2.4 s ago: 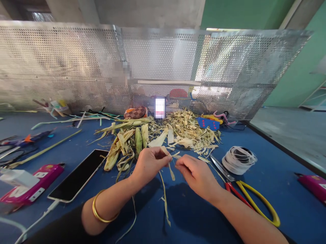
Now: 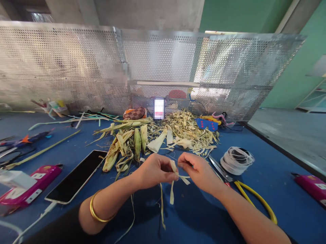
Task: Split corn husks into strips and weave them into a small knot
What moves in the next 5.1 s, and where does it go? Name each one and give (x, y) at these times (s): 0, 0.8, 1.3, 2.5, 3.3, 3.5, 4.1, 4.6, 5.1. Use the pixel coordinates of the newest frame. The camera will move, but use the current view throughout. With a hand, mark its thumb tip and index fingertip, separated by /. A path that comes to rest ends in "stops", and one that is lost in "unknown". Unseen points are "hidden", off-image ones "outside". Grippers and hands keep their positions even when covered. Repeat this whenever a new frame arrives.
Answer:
small woven corn husk knot: (176, 176) (175, 167) (175, 181) (175, 183) (177, 189) stops
left hand: (180, 178)/(176, 178) (170, 166)/(169, 170) (177, 179)/(176, 178) (178, 166)/(172, 169) (181, 166)/(173, 173) (182, 169)/(174, 176) (178, 176)/(179, 176) (177, 177)/(178, 178) (180, 177)/(177, 180)
right hand: (179, 164)/(182, 170) (181, 164)/(179, 169) (182, 170)/(179, 174) (179, 176)/(179, 182) (181, 176)/(181, 182) (180, 176)/(180, 181) (180, 174)/(180, 177) (181, 172)/(179, 170) (176, 171)/(178, 174)

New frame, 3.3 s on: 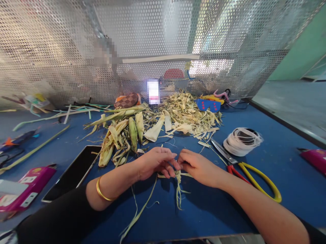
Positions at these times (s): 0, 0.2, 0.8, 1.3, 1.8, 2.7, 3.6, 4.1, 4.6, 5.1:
small woven corn husk knot: (178, 178) (177, 176) (177, 176) (177, 178) (177, 178) (176, 176) (176, 169) (176, 167) (178, 168) (175, 164)
left hand: (181, 155)/(173, 162) (182, 157)/(175, 165) (178, 164)/(179, 164) (177, 165)/(179, 166) (181, 165)/(178, 168) (182, 161)/(177, 162) (179, 162)/(174, 159) (180, 160)/(175, 158) (180, 160)/(176, 159) (172, 155)/(176, 156)
right hand: (182, 164)/(182, 169) (180, 164)/(181, 168) (181, 162)/(181, 164) (182, 160)/(179, 158) (176, 159)/(179, 162) (177, 163)/(177, 165) (181, 157)/(175, 151) (180, 155)/(178, 146) (179, 161)/(175, 153) (178, 160)/(173, 149)

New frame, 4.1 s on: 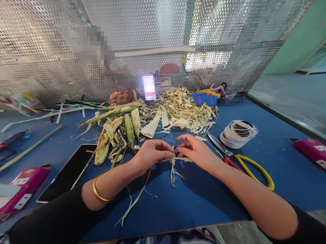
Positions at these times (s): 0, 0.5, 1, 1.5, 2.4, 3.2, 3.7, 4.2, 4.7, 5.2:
small woven corn husk knot: (173, 162) (175, 162) (172, 159) (172, 155) (167, 152) (167, 154) (166, 153) (169, 153) stops
left hand: (177, 155)/(172, 153) (177, 155)/(173, 154) (169, 150)/(173, 151) (171, 150)/(172, 152) (163, 146)/(163, 149) (170, 142)/(167, 147) (169, 143)/(169, 147) (162, 134)/(163, 137) (176, 147)/(176, 149) (179, 151)/(173, 154)
right hand: (177, 150)/(175, 142) (176, 156)/(172, 149) (175, 155)/(170, 144) (174, 150)/(172, 151) (176, 151)/(178, 157) (175, 150)/(178, 156) (174, 150)/(177, 156) (175, 146)/(178, 151) (178, 143)/(178, 148) (178, 142)/(180, 145)

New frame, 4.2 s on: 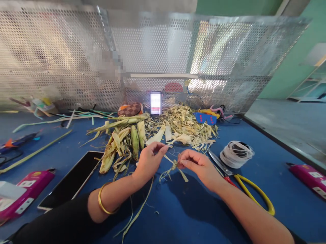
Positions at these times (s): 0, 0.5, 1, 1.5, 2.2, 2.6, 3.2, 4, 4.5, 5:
small woven corn husk knot: (174, 165) (174, 164) (174, 166) (164, 162) (160, 159) (163, 159) (164, 160) (166, 164) (167, 164) (171, 172)
scissors with red and yellow handles: (232, 177) (232, 177) (232, 177) (232, 177) (241, 190) (231, 224) (188, 207) (190, 214) (205, 222) (200, 212)
left hand: (168, 147)/(167, 150) (180, 161)/(179, 163) (183, 165)/(177, 167) (170, 161)/(168, 163) (166, 159)/(163, 159) (167, 159)/(168, 158) (169, 160)/(163, 162) (171, 165)/(168, 166) (172, 164)/(172, 164) (174, 171)/(173, 175)
right hand: (180, 160)/(182, 165) (182, 157)/(182, 162) (183, 155)/(184, 159) (215, 177)/(212, 170) (252, 195)/(243, 173) (237, 226)/(221, 194) (188, 203)/(188, 188) (183, 214)/(187, 198) (204, 223)/(200, 195) (197, 215)/(194, 188)

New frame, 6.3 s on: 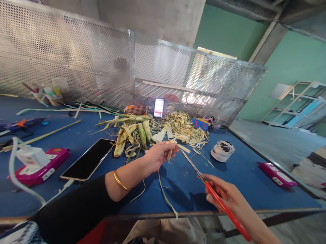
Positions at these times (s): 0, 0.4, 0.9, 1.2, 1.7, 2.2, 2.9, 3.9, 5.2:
small woven corn husk knot: (172, 149) (172, 151) (172, 152) (171, 151) (176, 147) (178, 141) (190, 128) hidden hidden
scissors with red and yellow handles: (205, 183) (200, 178) (200, 177) (200, 177) (199, 171) (197, 173) stops
wide pale corn husk leaf: (170, 132) (170, 132) (170, 132) (170, 132) (170, 132) (170, 132) (170, 132) (186, 131) (180, 138)
left hand: (177, 145)/(175, 145) (176, 146)/(175, 146) (176, 146)/(176, 146) (176, 146)/(173, 146) (179, 144)/(175, 144) (182, 136)/(177, 138) (163, 127)/(163, 127) (181, 125)/(183, 127) (182, 125)/(181, 127)
right hand: (203, 192)/(197, 178) (195, 185)/(194, 170) (195, 183)/(192, 171) (195, 184)/(193, 172) (204, 173)/(203, 171) (176, 144)/(176, 152) (191, 127)/(188, 131) (189, 132)/(187, 122) (191, 130)/(188, 134)

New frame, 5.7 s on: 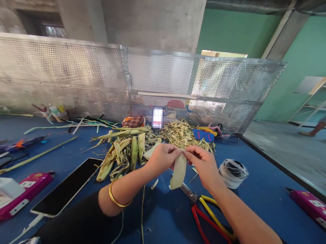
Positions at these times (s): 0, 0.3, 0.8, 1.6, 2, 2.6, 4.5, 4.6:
narrow corn husk strip: hidden hidden hidden hidden hidden hidden (221, 220) (228, 219)
right hand: (183, 152)/(182, 153) (182, 152)/(182, 153) (183, 152)/(184, 153) (185, 152)/(185, 156) (189, 149)/(187, 151) (184, 154)/(185, 157) (224, 185)/(224, 188) (223, 173)/(223, 178)

